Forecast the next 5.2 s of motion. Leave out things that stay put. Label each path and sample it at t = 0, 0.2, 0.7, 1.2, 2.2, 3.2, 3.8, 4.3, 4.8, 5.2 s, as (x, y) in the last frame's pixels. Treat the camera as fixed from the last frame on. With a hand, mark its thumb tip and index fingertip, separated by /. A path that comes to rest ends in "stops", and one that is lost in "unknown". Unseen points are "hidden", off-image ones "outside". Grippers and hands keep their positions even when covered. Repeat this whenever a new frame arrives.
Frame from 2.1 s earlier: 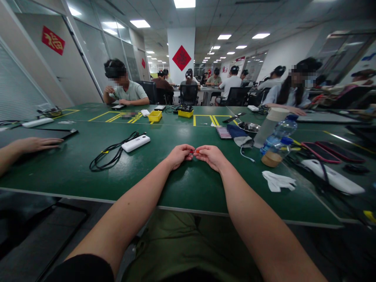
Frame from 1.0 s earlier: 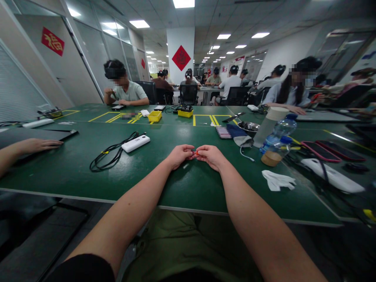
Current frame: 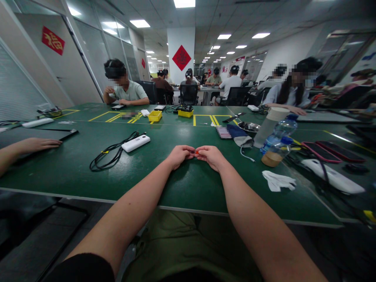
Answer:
left hand: (192, 155)/(195, 151) (192, 152)/(195, 151) (195, 156)/(194, 149) (195, 157)/(196, 153) (193, 154)/(193, 149) (195, 152)/(192, 150) (195, 151)/(196, 149) (196, 154)/(196, 149) (198, 152)/(199, 149) (186, 146)/(187, 146)
right hand: (198, 153)/(197, 151) (198, 153)/(197, 150) (197, 155)/(197, 151) (198, 156)/(196, 149) (198, 154)/(197, 150) (196, 154)/(197, 151) (195, 155)/(197, 152) (194, 158)/(194, 152) (195, 154)/(192, 148) (195, 153)/(195, 141)

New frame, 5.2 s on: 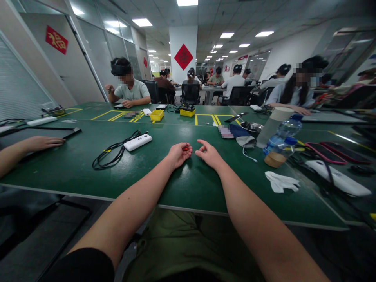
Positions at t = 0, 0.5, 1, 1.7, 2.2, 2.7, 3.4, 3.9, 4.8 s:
small red piece: (186, 148) hidden hidden hidden hidden (203, 165) hidden hidden hidden
left hand: (188, 145)/(189, 145) (196, 155)/(195, 156) (178, 152)/(176, 152) (121, 148)/(129, 151) (171, 138)/(178, 143) (192, 157)/(202, 151) (196, 157)/(198, 155) (194, 155)/(194, 152) (197, 155)/(197, 150)
right hand: (197, 153)/(197, 141) (197, 153)/(197, 144) (198, 153)/(196, 149) (198, 154)/(196, 152) (198, 154)/(196, 152) (205, 153)/(202, 153) (203, 160)/(201, 160) (200, 158)/(200, 158) (199, 154)/(200, 152)

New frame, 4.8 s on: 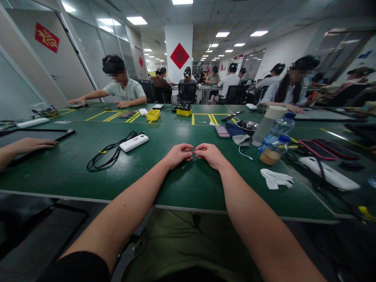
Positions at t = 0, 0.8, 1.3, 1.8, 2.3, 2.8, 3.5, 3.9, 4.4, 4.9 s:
right hand: (196, 153)/(196, 151) (195, 154)/(195, 152) (201, 141)/(196, 150) (200, 143)/(196, 150) (196, 151)/(195, 151) stops

